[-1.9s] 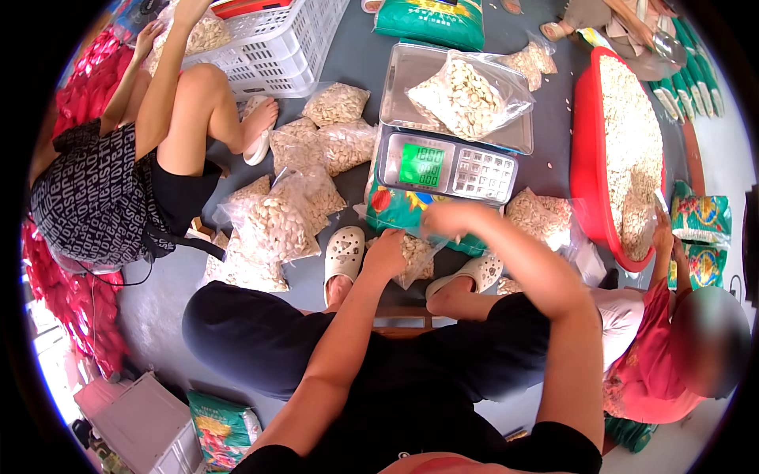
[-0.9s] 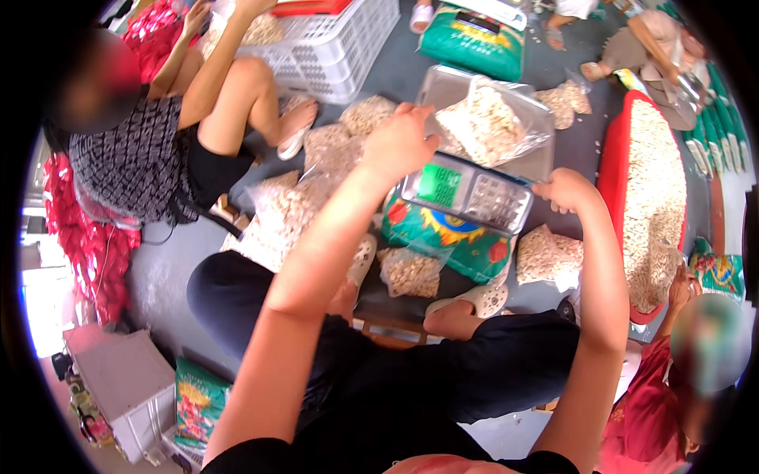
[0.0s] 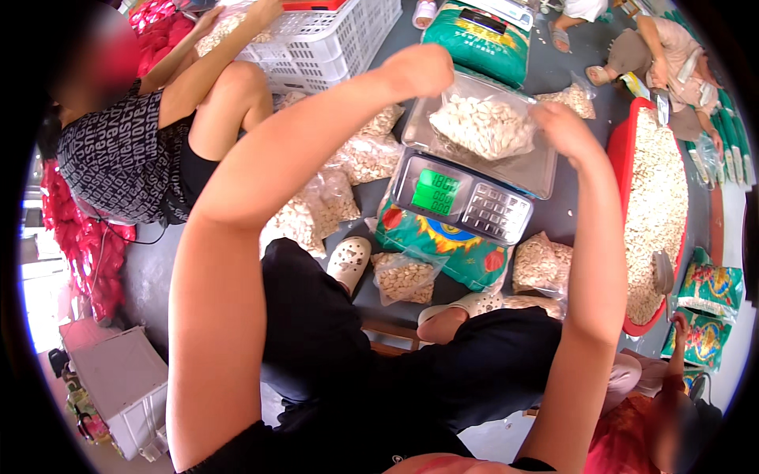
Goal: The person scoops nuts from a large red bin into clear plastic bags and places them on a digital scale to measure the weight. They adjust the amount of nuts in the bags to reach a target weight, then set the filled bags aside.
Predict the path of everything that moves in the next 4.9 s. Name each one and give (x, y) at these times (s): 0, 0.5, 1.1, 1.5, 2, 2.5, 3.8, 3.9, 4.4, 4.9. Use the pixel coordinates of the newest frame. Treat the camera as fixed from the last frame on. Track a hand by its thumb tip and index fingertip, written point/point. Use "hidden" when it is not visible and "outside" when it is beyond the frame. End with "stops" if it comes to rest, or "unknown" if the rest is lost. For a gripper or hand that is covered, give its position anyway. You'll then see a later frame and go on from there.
clear plastic bag of nuts: (484, 122) (340, 147) (338, 166) stops
clear plastic bag of nuts: (543, 265) (543, 265) (543, 265) (536, 261) (580, 261) (512, 133) (480, 119) (474, 120) (485, 142) (485, 137)
left hand: (441, 73)/(441, 82) (297, 101)/(314, 98) (326, 167)/(335, 155) (365, 197)/(375, 191) (385, 184)/(396, 179) (456, 122)/(467, 111) (460, 68)/(473, 53) (462, 74)/(476, 58) (473, 108)/(482, 100) (463, 127)/(462, 124)
right hand: (525, 107)/(529, 122) (371, 143)/(376, 159) (567, 283)/(589, 271) (547, 273)/(548, 269) (617, 249)/(613, 240) (563, 119)/(551, 111) (552, 129)/(549, 134) (525, 129)/(524, 132) (496, 113)/(484, 106) (489, 119)/(495, 97)

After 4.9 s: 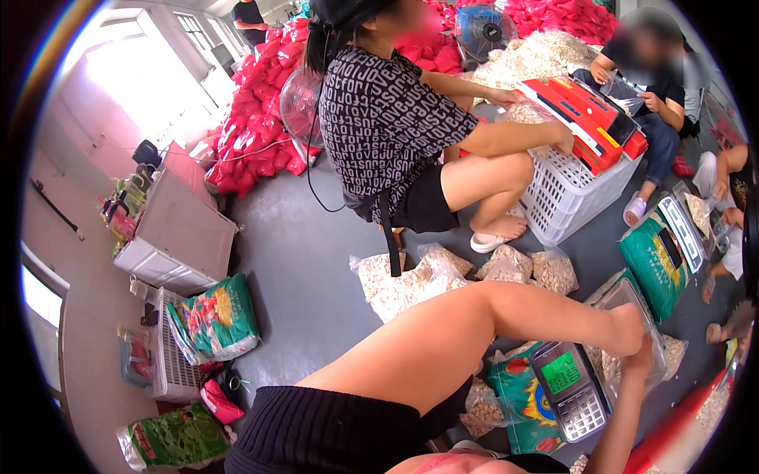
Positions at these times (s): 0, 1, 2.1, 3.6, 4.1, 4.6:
left hand: (618, 346)/(618, 343) (484, 381)/(477, 371) (492, 393)/(478, 391) (481, 401)/(470, 393) (490, 392)/(476, 391) (552, 369)/(548, 349)
right hand: (628, 344)/(643, 330) (644, 331)/(649, 331) (472, 411)/(475, 407) (632, 350)/(633, 353) (473, 405)/(479, 404) (625, 395)/(637, 415)

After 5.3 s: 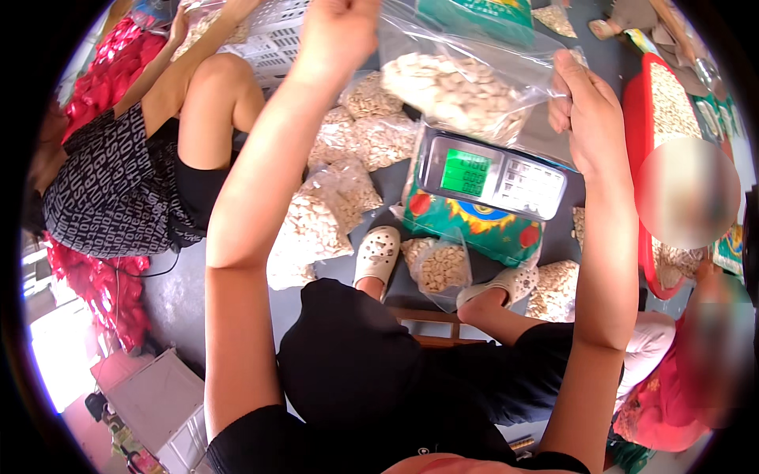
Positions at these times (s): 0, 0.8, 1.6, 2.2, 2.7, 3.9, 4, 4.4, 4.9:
clear plastic bag of nuts: (457, 89) (360, 160) stops
clear plastic bag of nuts: (554, 290) (554, 290) (568, 276) (562, 113) (515, 97) (510, 87) (508, 90) (496, 91) (505, 94)
left hand: (385, 1)/outside (346, 161)/(347, 143) (410, 206)/(415, 204) (419, 199)/(424, 197) (505, 108)/(488, 56) (488, 62)/(497, 32) (480, 67)/(492, 40) (413, 232)/(422, 217) (442, 268)/(427, 223)
right hand: (553, 53)/(546, 83) (579, 255)/(593, 255) (593, 283)/(591, 280) (621, 103)/(611, 102) (543, 111)/(556, 126) (499, 83)/(505, 60) (495, 87)/(504, 62) (498, 76)/(506, 62) (528, 82)/(530, 82)

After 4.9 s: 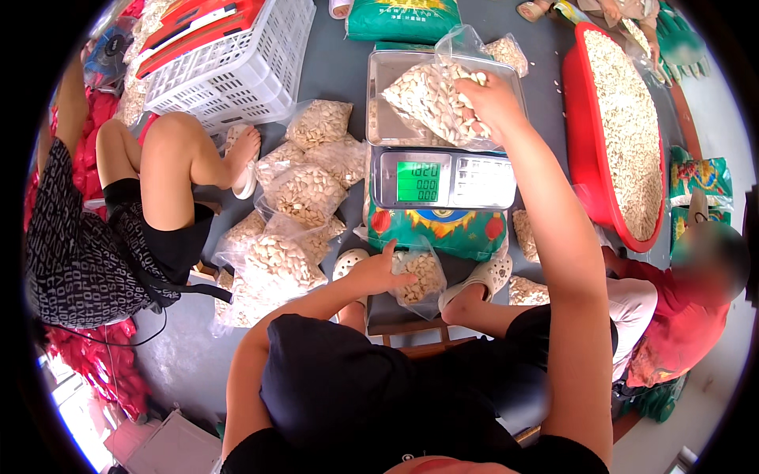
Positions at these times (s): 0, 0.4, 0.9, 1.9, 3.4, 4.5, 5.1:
left hand: (412, 281)/(389, 240) (395, 271)/(392, 245) (397, 275)/(393, 252) (398, 286)/(398, 264) (399, 279)/(391, 262) (392, 264)/(387, 254) (398, 254)/(392, 243)
right hand: (458, 86)/(461, 84) (412, 262)/(413, 254) (455, 237)/(452, 235) (439, 76)/(445, 79) (483, 151)/(489, 153) (412, 287)/(408, 279) (498, 108)/(499, 88)

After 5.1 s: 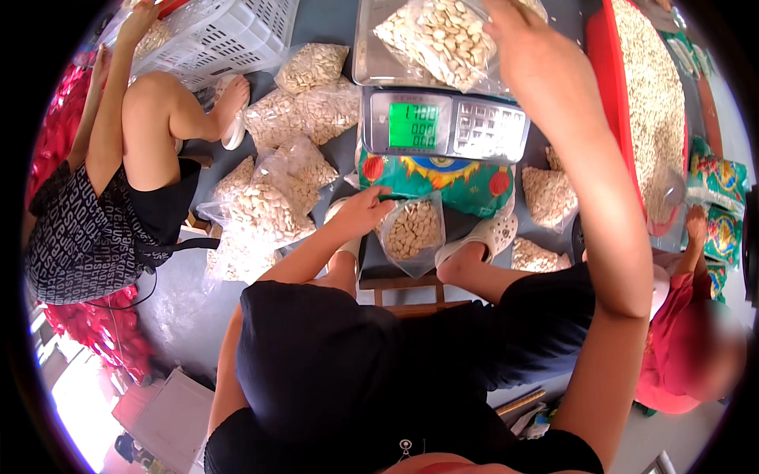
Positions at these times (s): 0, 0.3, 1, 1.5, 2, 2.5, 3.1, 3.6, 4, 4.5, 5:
clear plastic bag of nuts: (441, 38) (441, 38) (441, 38) (458, 46) (349, 37) (296, 143) (304, 141) stops
clear plastic bag of nuts: (549, 196) (549, 196) (549, 196) (549, 196) (549, 196) (549, 196) (540, 192) (603, 156) (458, 21) (443, 37) (449, 27)
left hand: (390, 205)/(385, 193) (370, 194)/(367, 184) (345, 150)/(346, 128) (455, 32)/outside (228, 6)/outside (236, 152)/(243, 142) (267, 153)/(267, 133) (244, 126)/(244, 112) (301, 98)/(307, 79) (448, 8)/outside outside
right hand: (503, 40)/(504, 19) (554, 75)/(560, 75) (438, 192)/(440, 181) (510, 45)/(538, 53) outside (402, 132)/(419, 137) (545, 198)/(549, 201) (635, 166)/(630, 166) (502, 21)/(521, 38) (485, 40)/(505, 37) (525, 6)/(533, 19)

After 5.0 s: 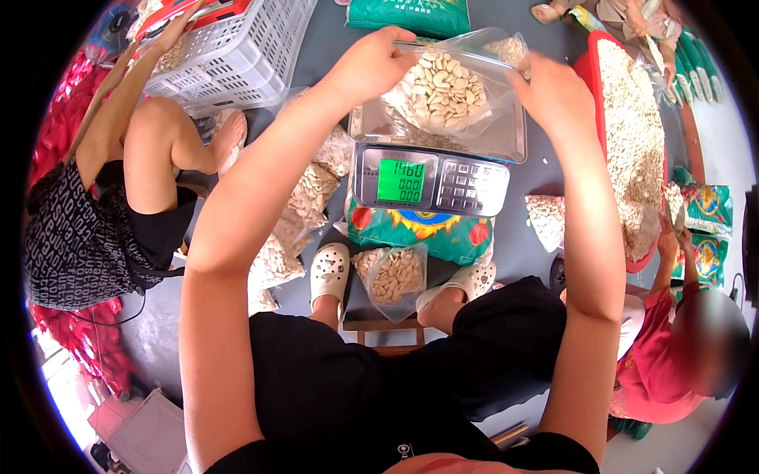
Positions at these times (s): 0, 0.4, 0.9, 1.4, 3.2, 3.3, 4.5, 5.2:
clear plastic bag of nuts: (441, 90) (432, 93) (427, 92) (408, 97) (408, 97) (408, 97) (408, 97) (432, 94)
left hand: (411, 58)/(406, 37) (409, 43)/(413, 29) (354, 208)/(363, 195) (376, 274)/(362, 240) (369, 273)/(375, 257) (367, 273)/(373, 257) (364, 270)/(371, 256) (370, 272)/(377, 258)
right hand: (513, 70)/(520, 81) (431, 79)/(436, 59) (445, 73)/(442, 60) (433, 140)/(431, 131) (438, 116)/(445, 114) (428, 139)/(435, 139) (447, 139)/(449, 141) (463, 77)/(469, 75)

